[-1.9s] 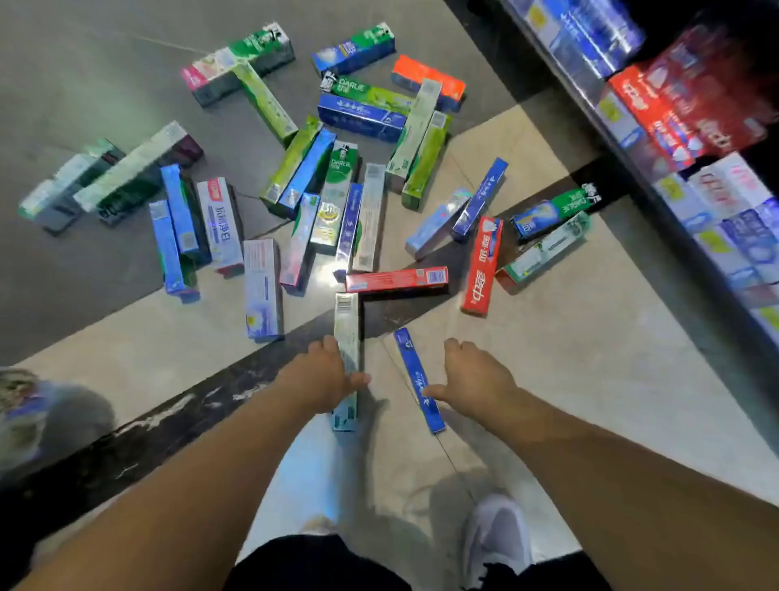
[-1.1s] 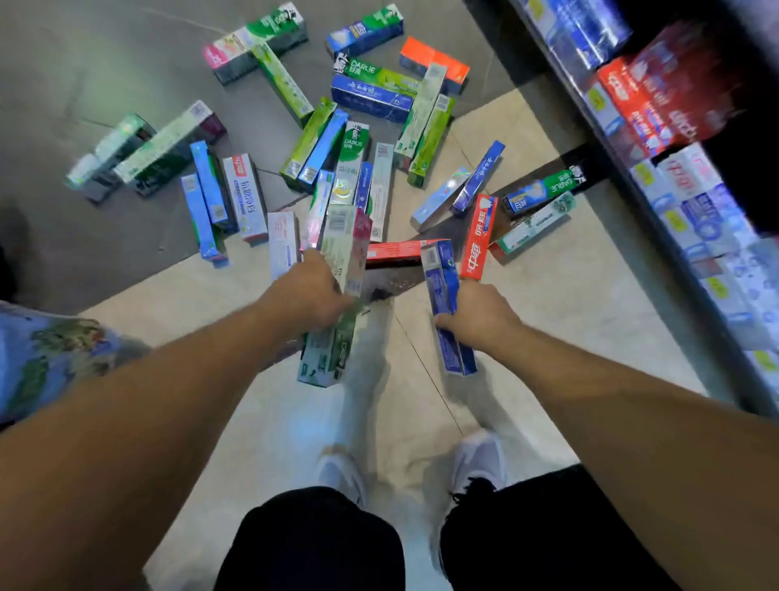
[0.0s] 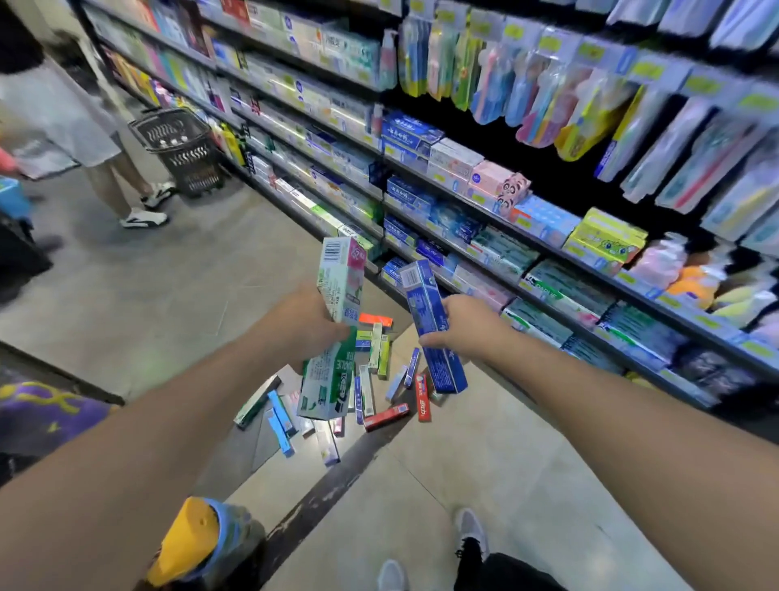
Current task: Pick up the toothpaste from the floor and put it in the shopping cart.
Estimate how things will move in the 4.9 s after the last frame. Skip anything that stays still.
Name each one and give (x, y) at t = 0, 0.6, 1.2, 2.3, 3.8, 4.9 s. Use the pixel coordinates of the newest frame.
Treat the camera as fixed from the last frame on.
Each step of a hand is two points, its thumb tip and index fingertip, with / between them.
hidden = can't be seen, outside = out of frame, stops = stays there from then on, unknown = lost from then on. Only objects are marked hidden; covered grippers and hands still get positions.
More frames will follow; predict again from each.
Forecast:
green, white and pink toothpaste box: (332, 329) (457, 336) (719, 381) outside outside outside
slim dark blue toothpaste box: (432, 327) (552, 364) outside outside outside outside
left hand: (348, 328)/(333, 311) (478, 341)/(449, 307) (746, 392)/(710, 346) outside outside outside
right hand: (413, 342)/(439, 331) (526, 372)/(551, 368) outside outside outside outside

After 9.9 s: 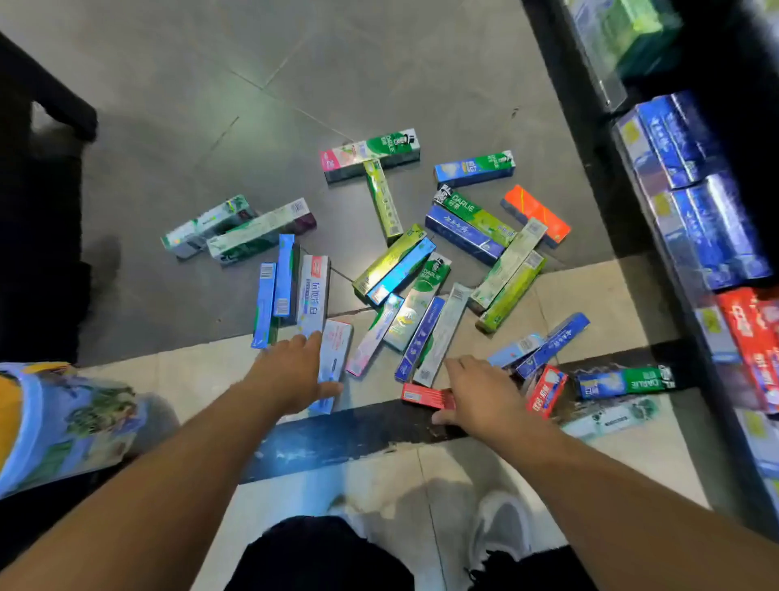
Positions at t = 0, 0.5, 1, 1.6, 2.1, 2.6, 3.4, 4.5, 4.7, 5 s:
pale blue-grey toothpaste box: (330, 366) (330, 365) (298, 357) hidden hidden hidden hidden hidden hidden hidden
left hand: (344, 379)/(316, 332) (341, 377)/(319, 360) (320, 374)/(272, 369) unknown
right hand: (428, 420)/(448, 371) (451, 404)/(449, 392) (466, 404)/(471, 388) unknown

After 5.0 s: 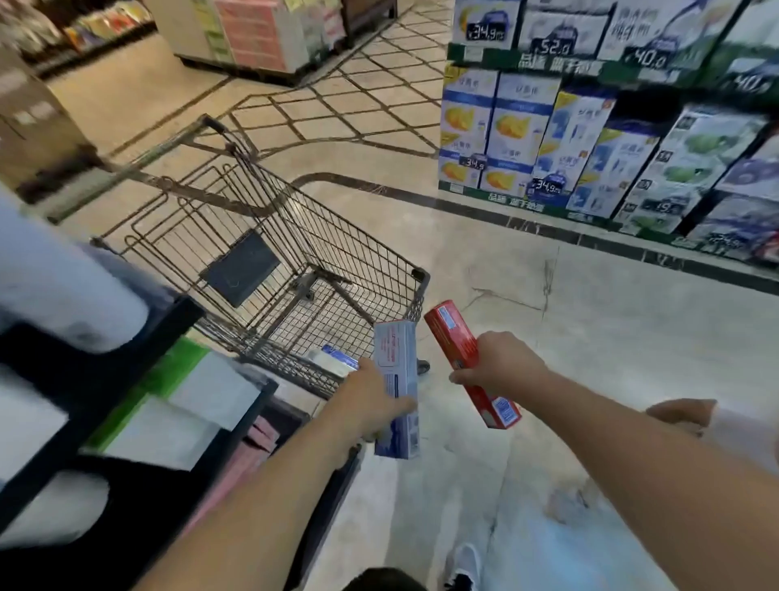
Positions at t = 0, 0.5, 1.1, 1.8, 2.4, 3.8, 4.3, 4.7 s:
pale blue-grey toothpaste box: (396, 389) (365, 292) (341, 304) (363, 347) (361, 351) (361, 351) hidden hidden
red toothpaste box: (472, 364) (421, 268) (364, 270) (368, 336) (367, 341) (367, 341) hidden hidden
left hand: (412, 401)/(379, 376) (381, 285)/(359, 286) (350, 293)/(331, 304) (360, 349)/(364, 354) (352, 336)/(349, 346) (342, 415)/(279, 463) outside outside
right hand: (447, 374)/(474, 359) (406, 273)/(421, 265) (361, 276)/(363, 275) (367, 338)/(371, 338) (366, 325)/(370, 326) (350, 402)/(295, 372) outside unknown

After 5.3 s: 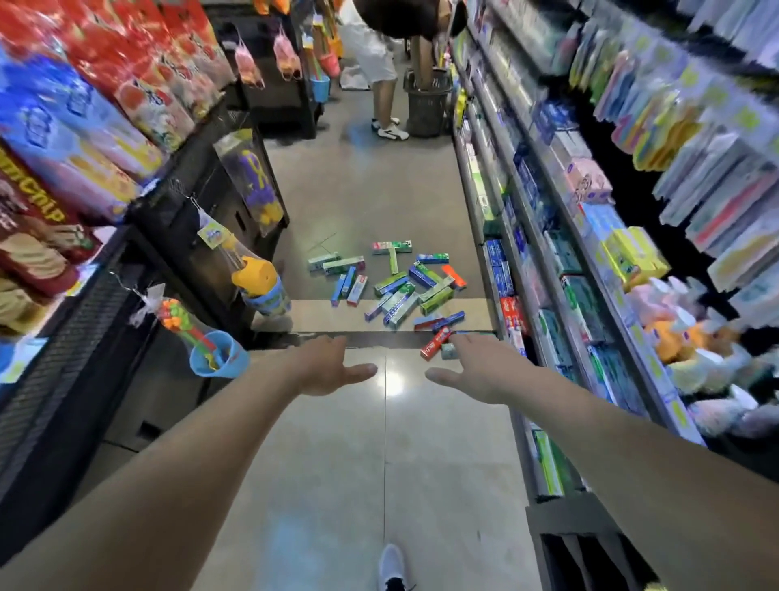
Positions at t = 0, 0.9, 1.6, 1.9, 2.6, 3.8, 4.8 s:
blue, green and pink Darlie toothpaste box: (379, 306) (379, 306) (379, 306) (379, 306) (379, 305) (384, 260) (423, 143)
pale green Darlie toothpaste box: (403, 311) (403, 311) (403, 311) (403, 311) (405, 309) (420, 278) (458, 178)
left hand: (376, 367)/(345, 344) (366, 196)/(346, 200) (351, 169)/(342, 169) (364, 192)/(355, 193) (381, 296)/(376, 293) (386, 253)/(386, 250) (417, 126)/(421, 119)
right hand: (427, 371)/(452, 347) (392, 197)/(411, 200) (371, 168)/(391, 167) (382, 191)/(401, 193) (398, 297)/(410, 299) (411, 265)/(421, 265) (434, 149)/(456, 151)

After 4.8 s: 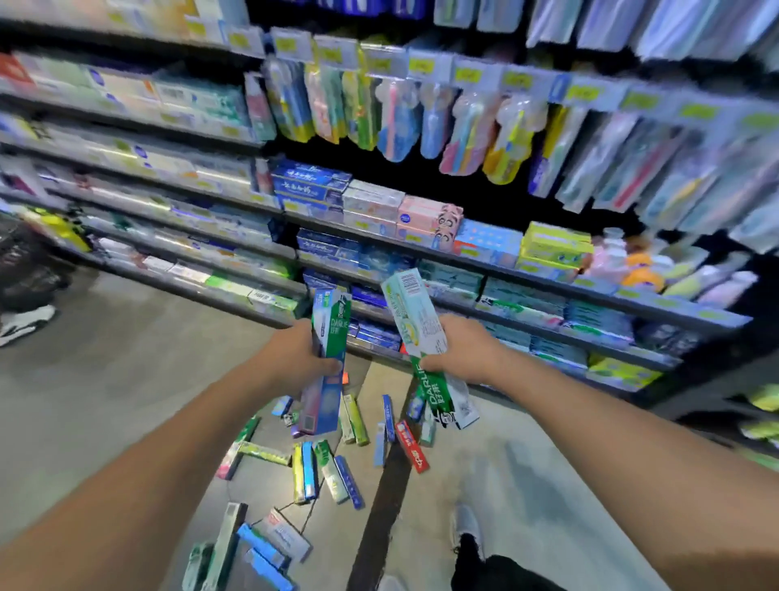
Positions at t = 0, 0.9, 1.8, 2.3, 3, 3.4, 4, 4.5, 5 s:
blue, green and pink Darlie toothpaste box: (325, 362) outside outside outside outside outside outside outside outside
pale green Darlie toothpaste box: (428, 349) outside outside outside outside outside outside outside outside
left hand: (341, 365)/(323, 348) outside outside outside outside outside outside outside outside
right hand: (417, 366)/(421, 332) outside outside outside outside outside outside outside outside

